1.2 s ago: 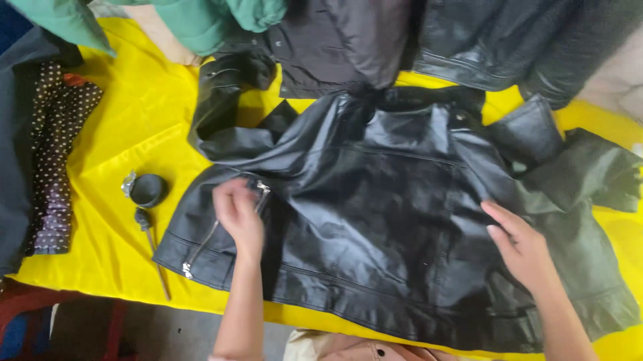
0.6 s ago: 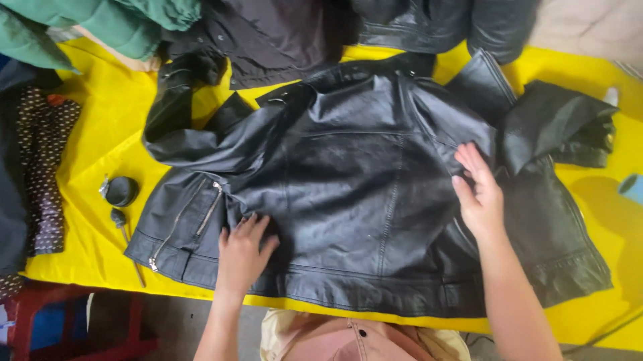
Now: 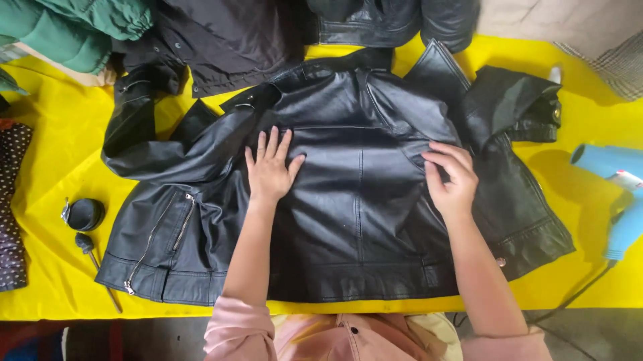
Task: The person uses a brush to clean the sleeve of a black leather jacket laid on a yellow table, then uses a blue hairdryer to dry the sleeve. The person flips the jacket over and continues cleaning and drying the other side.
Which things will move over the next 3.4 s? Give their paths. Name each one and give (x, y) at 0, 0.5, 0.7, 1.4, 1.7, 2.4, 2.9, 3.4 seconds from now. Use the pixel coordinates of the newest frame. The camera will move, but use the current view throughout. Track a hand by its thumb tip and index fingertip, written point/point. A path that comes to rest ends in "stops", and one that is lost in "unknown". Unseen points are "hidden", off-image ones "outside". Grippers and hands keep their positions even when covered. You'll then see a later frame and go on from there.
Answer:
black leather jacket: (332, 186) (321, 188) (317, 187) (323, 184) (324, 182) (325, 196) stops
left hand: (304, 157)/(289, 132) (432, 318)/(433, 267) (426, 318)/(432, 277) (380, 219)/(370, 185) (375, 220)/(362, 184) (295, 319)/(297, 295) (213, 290)/(201, 267) (165, 332)/(169, 320)
right hand: (426, 160)/(421, 155) (461, 185)/(452, 175) (426, 223)/(439, 212) (465, 220)/(474, 224) (462, 224)/(471, 225) (461, 231)/(466, 233) (460, 231)/(466, 234) (494, 348)/(475, 352)

